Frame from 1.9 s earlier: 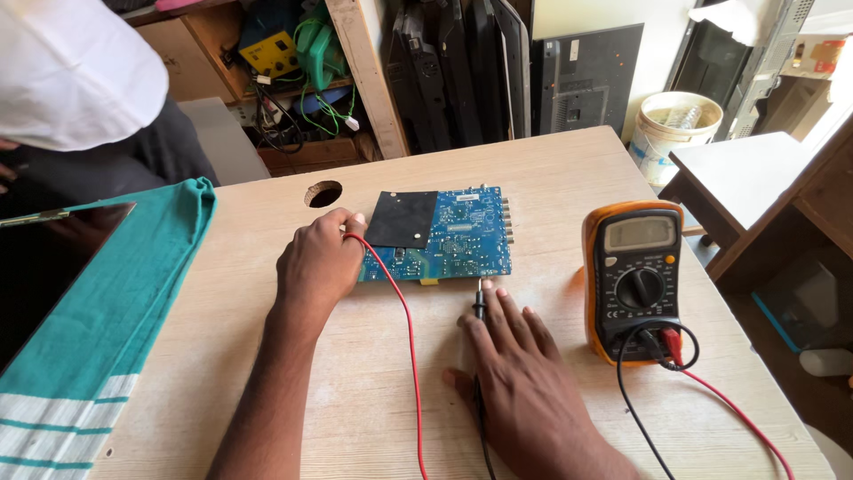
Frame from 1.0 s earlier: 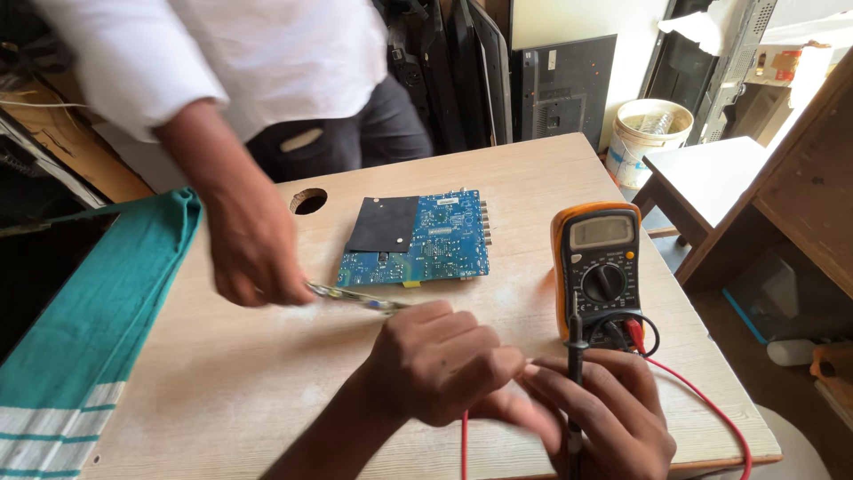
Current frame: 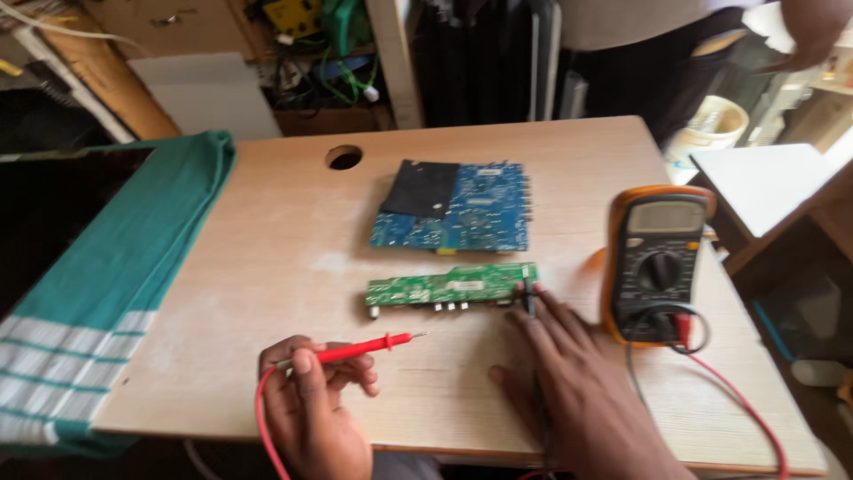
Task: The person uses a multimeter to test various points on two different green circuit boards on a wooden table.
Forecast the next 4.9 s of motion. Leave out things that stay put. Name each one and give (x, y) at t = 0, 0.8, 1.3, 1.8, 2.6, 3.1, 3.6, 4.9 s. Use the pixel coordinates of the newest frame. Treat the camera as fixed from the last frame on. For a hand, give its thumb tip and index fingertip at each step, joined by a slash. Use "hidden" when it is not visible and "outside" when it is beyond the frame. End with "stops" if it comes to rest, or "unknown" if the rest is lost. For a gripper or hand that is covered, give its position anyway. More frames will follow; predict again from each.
red multimeter probe: (353, 351) (347, 372) (363, 361) (324, 365) (376, 367) (376, 363) (376, 369) (374, 376)
black multimeter probe: (532, 320) (521, 337) (545, 350) (540, 364) (507, 383) (508, 377) (507, 385) (508, 390)
long green circuit board: (453, 287) (517, 393) (464, 335) stops
left hand: (305, 355)/(321, 347) (303, 375)/(315, 365) (348, 367)/(324, 363) (333, 359)/(350, 357) (399, 361)/(396, 361) (400, 354)/(396, 357) (400, 358)/(394, 358) (399, 367)/(394, 362)
right hand: (496, 377)/(520, 307) (504, 390)/(494, 329) (543, 357)/(548, 316) (520, 362)/(516, 350) (479, 380)/(480, 364) (480, 374)/(481, 358) (478, 377)/(480, 370) (477, 387)/(480, 369)

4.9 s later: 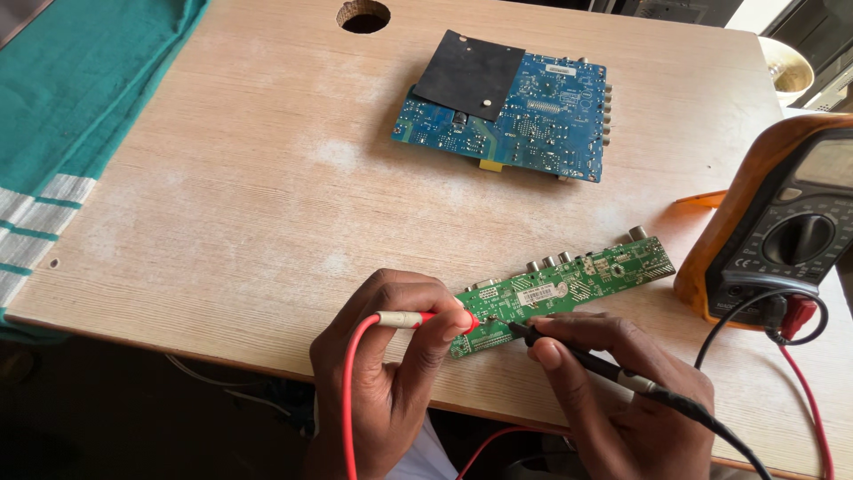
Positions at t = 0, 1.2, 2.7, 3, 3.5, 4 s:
red multimeter probe: (424, 320) (428, 321) (396, 335) (395, 335) (393, 333) (410, 339)
black multimeter probe: (586, 360) (586, 354) (607, 366) (612, 367) (612, 354) (623, 369)
left hand: (460, 313)/(454, 305) (465, 314)/(454, 312) (422, 316)/(433, 334) (420, 319)/(431, 336) (417, 314)/(428, 336) (436, 319)/(441, 335)
right hand: (542, 349)/(547, 327) (545, 346)/(551, 318) (565, 353)/(563, 344) (569, 356)/(567, 349) (573, 336)/(574, 329) (585, 348)/(576, 360)

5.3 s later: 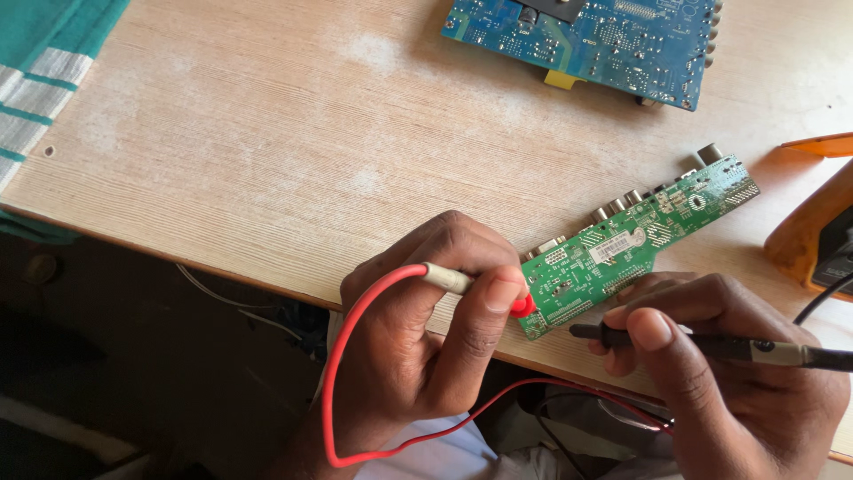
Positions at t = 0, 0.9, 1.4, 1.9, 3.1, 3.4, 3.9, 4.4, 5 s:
red multimeter probe: (472, 287) (468, 287) (463, 285) (463, 287) (464, 289) (466, 299) (489, 307) (476, 291) (477, 286)
black multimeter probe: (696, 345) (695, 343) (693, 341) (693, 340) (687, 338) (775, 331) (745, 315) (736, 317) (732, 315)
left hand: (512, 270)/(505, 286) (508, 275)/(505, 288) (507, 271)/(503, 286) (508, 270)/(503, 286) (504, 275)/(501, 289) (507, 283)/(497, 293) (551, 311)/(526, 309) (526, 282)/(517, 291) (520, 280)/(513, 288)
right hand: (647, 325)/(631, 329) (643, 318)/(624, 323) (643, 315)/(625, 313) (640, 317)/(620, 319) (635, 316)/(617, 314) (735, 303)/(704, 320) (709, 275)/(682, 277) (688, 275)/(671, 274) (681, 275)/(664, 274)

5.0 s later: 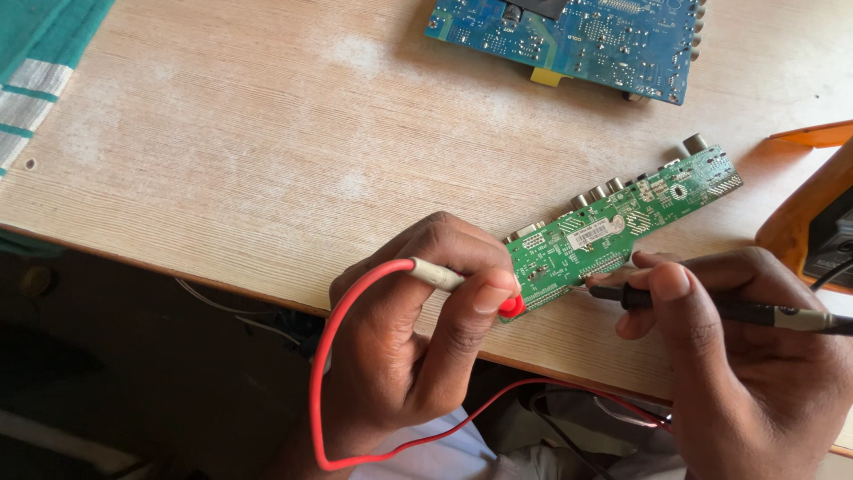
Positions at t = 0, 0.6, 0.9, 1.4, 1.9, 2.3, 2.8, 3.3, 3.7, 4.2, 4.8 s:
red multimeter probe: (462, 284) (443, 282) (453, 281) (466, 281) (469, 282) (465, 280) (476, 277) (461, 274) (461, 273) (463, 275) (464, 280)
black multimeter probe: (720, 307) (718, 308) (717, 308) (717, 310) (715, 311) (715, 311) (712, 309) (717, 309) (716, 310) (682, 310) (676, 310)
left hand: (506, 277)/(499, 285) (480, 270)/(485, 280) (489, 270)/(492, 281) (507, 273)/(497, 283) (513, 273)/(503, 280) (506, 272)/(500, 284) (525, 269)/(516, 259) (505, 261)/(505, 266) stops
right hand: (668, 268)/(653, 268) (666, 269)/(650, 269) (667, 269)/(652, 268) (666, 270)/(651, 269) (663, 272)/(652, 275) (664, 271)/(649, 273) (662, 273)/(645, 279) (667, 271)/(649, 277) (668, 272)/(647, 277) (628, 288)/(625, 277) (622, 292)/(617, 286)

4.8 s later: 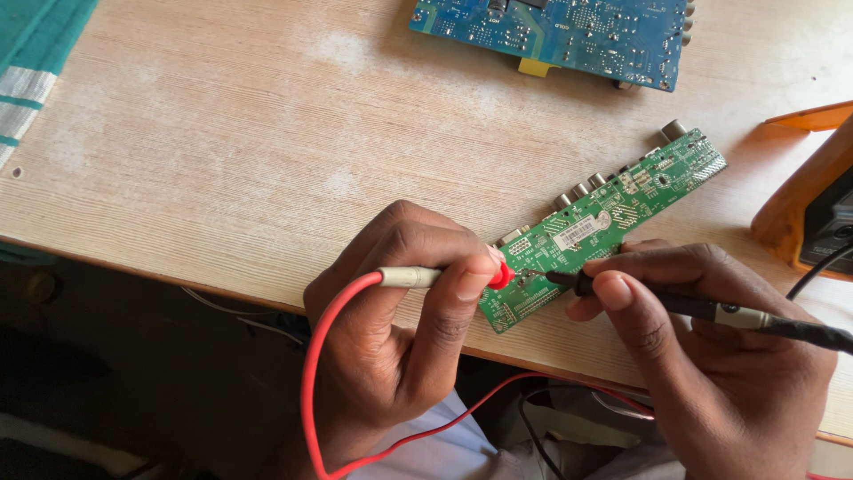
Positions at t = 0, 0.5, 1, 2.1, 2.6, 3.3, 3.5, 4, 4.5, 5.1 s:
red multimeter probe: (441, 277) (447, 275) (442, 281) (415, 288) (391, 282) (356, 310) (362, 309) (368, 302) (356, 274) (368, 224)
black multimeter probe: (664, 300) (661, 300) (665, 298) (658, 309) (752, 328) (643, 370) (725, 324) (750, 272) (725, 264) hidden
long green circuit board: (593, 231) (593, 231) (593, 231) (593, 231) (593, 231) (611, 251) (620, 278) (578, 254) (594, 275) (611, 284)
left hand: (482, 258)/(485, 261) (494, 263)/(486, 266) (482, 266)/(484, 265) (459, 257)/(469, 273) (433, 263)/(450, 272) (300, 293)/(368, 299) (326, 281)/(379, 292) (343, 279)/(393, 285) (317, 251)/(369, 269) (418, 231)/(406, 185)
right hand: (609, 283)/(606, 277) (609, 284)/(601, 278) (609, 282)/(606, 271) (605, 294)/(596, 283) (667, 281)/(652, 257) (582, 400)/(583, 358) (606, 393)/(662, 291) (693, 293)/(703, 233) (651, 298)/(668, 253) (669, 318)/(694, 261)

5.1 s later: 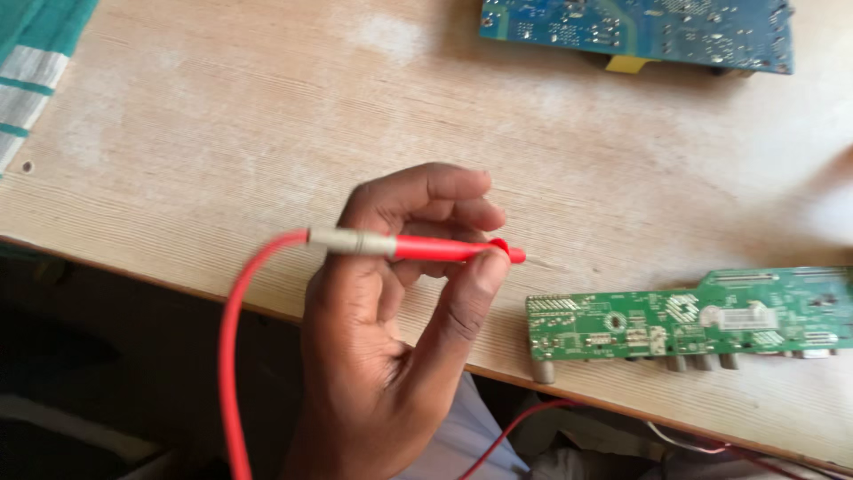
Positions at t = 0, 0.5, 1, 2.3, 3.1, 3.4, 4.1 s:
red multimeter probe: (420, 248) (471, 284) (487, 257) (447, 282) (471, 298) (474, 292) (494, 279)
black multimeter probe: hidden hidden (784, 298) (724, 375) (719, 374) (722, 368) (748, 325)
left hand: (482, 259)/(466, 201) (550, 331)/(538, 312) (564, 313)/(553, 306) (529, 297)/(510, 285) (557, 315)/(533, 297) (561, 313)/(532, 298) (582, 312)/(563, 299)
right hand: (735, 334)/(771, 273) (714, 309)/(742, 268) (723, 316)/(731, 294) (746, 383)/(701, 340) (742, 375)/(713, 339) (735, 362)/(701, 335) (700, 305)/(694, 279)

